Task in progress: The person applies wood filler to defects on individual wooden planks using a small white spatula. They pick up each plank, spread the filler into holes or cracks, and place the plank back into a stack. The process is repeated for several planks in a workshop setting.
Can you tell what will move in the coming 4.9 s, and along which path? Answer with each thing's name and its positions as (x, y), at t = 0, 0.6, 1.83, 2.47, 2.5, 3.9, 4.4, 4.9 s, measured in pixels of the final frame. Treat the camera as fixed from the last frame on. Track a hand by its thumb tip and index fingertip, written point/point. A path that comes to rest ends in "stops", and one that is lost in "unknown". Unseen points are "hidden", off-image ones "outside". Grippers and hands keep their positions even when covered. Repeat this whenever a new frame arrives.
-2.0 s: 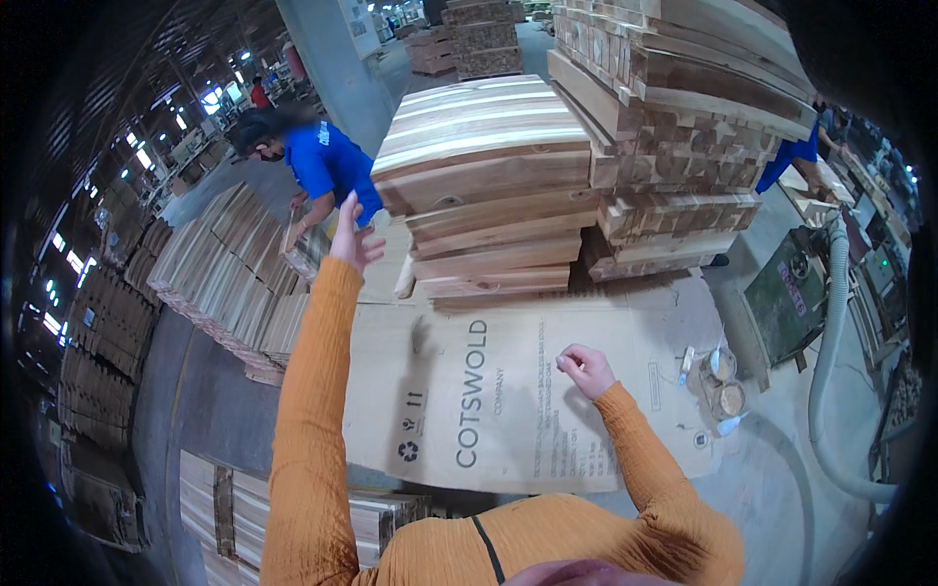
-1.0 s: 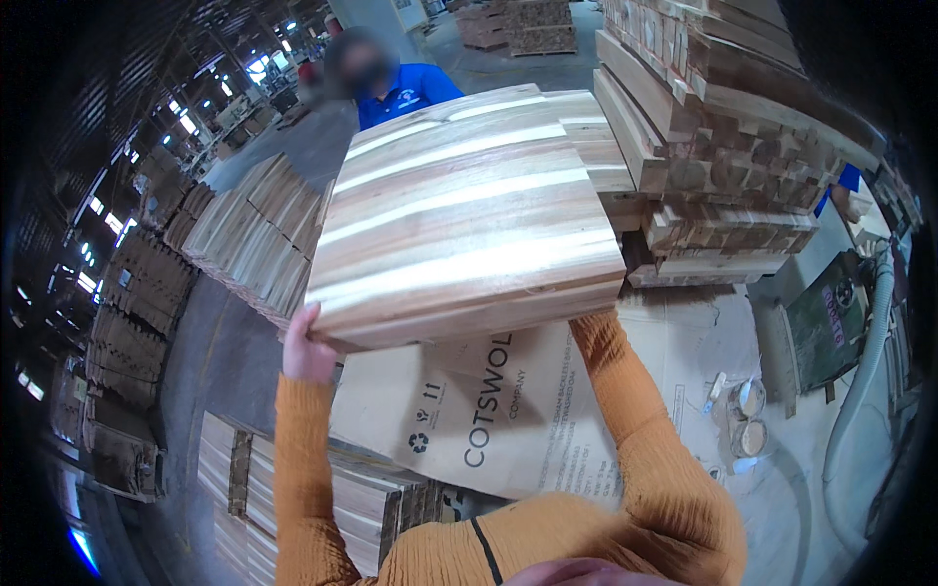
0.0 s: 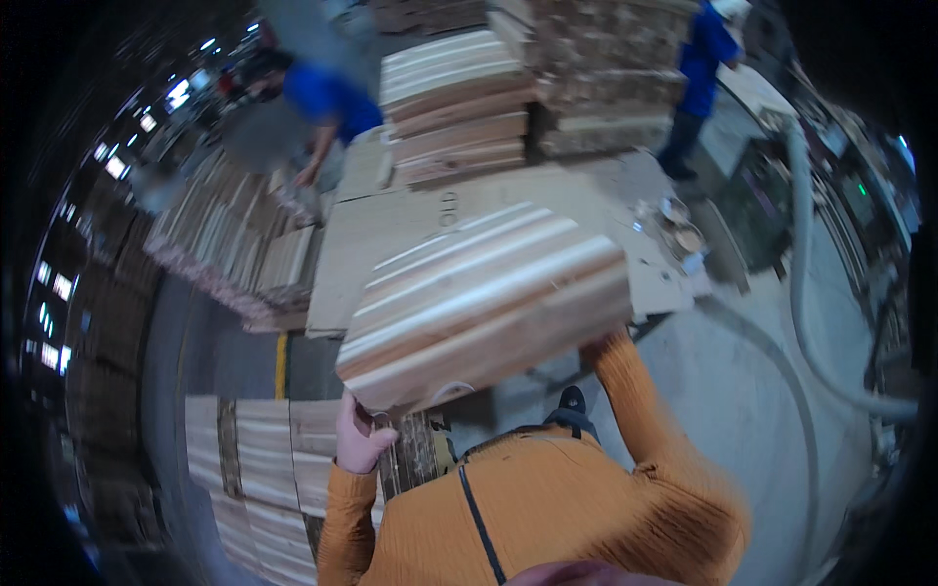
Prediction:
striped wooden panel: (484, 311) (531, 187) (511, 165) (485, 170) (484, 172) (459, 174) (463, 174) (471, 167)
left hand: (395, 430)/(367, 371) (476, 296)/(368, 265) (426, 239)/(349, 216) (429, 227)/(346, 209) (429, 228)/(346, 210) (408, 198)/(335, 188) (403, 203)/(332, 190) (400, 211)/(331, 194)
right hand: (616, 266)/(568, 260) (690, 239)/(685, 239) (621, 114)/(615, 108) (499, 82)/(497, 80) (499, 82)/(495, 81) (480, 157)/(460, 149) (496, 139)/(471, 118) (501, 92)/(484, 67)

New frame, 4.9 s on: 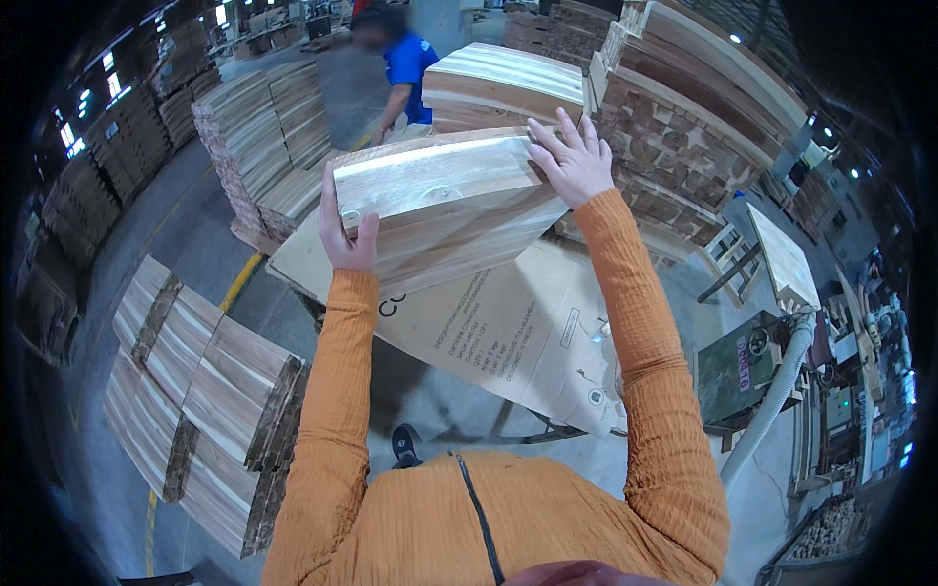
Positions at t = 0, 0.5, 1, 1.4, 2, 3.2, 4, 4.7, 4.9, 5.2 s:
small white glue bottle with a thin nozzle: hidden hidden hidden hidden (637, 403) (602, 112) (571, 108) stops
left hand: (373, 209)/(330, 164) (372, 206)/(333, 163) (375, 207)/(329, 162) (376, 205)/(331, 161) (339, 180)/(325, 154) (372, 190)/(332, 152) stops

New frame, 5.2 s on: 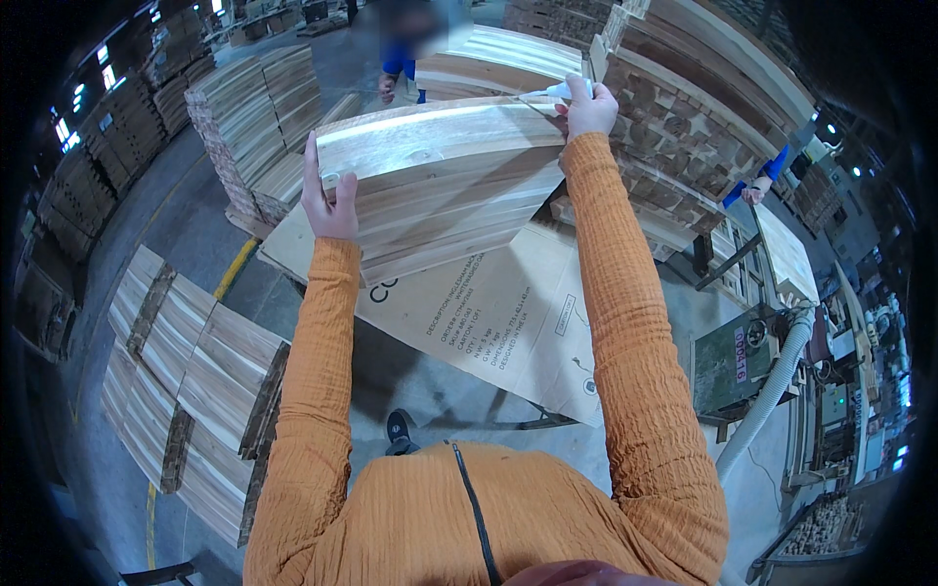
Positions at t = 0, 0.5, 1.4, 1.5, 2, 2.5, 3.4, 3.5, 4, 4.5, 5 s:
striped wooden panel: (437, 177) (438, 178) (440, 179) (449, 175) (439, 190) (438, 202) (429, 192) (449, 194) stops
small white glue bottle with a thin nozzle: (563, 91) (566, 91) (591, 88) (616, 101) (553, 321) (602, 420) (614, 397) stops
left hand: (351, 169)/(316, 134) (353, 170)/(315, 132) (358, 167)/(312, 129) (369, 168)/(324, 131) (349, 172)/(313, 139) (331, 176)/(303, 141) (307, 195)/(289, 174) (339, 192)/(307, 162) (390, 192)/(324, 151) (402, 198)/(331, 153) (403, 198)/(328, 156)
right hand: (570, 75)/(568, 83) (572, 76)/(571, 84) (603, 77)/(598, 79) (633, 100)/(623, 97) (547, 330)/(551, 327) (594, 425)/(599, 423) (631, 375)/(635, 376) (635, 368)/(639, 368) (630, 372)/(636, 368) (628, 374)/(633, 371) (583, 219)/(585, 218)

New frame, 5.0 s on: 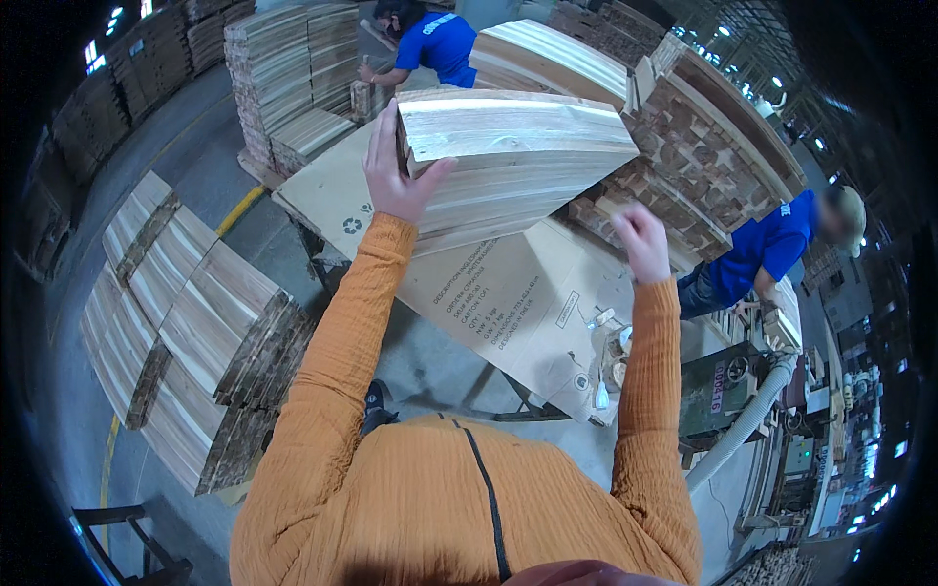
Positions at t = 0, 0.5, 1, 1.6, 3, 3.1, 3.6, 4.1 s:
right hand: (613, 219)/(614, 219) (528, 139)/(525, 136) (551, 163)/(524, 136) (546, 162)/(523, 135) (541, 165)/(522, 131) (542, 163)/(521, 130) (539, 169)/(521, 135) (563, 170)/(557, 137)

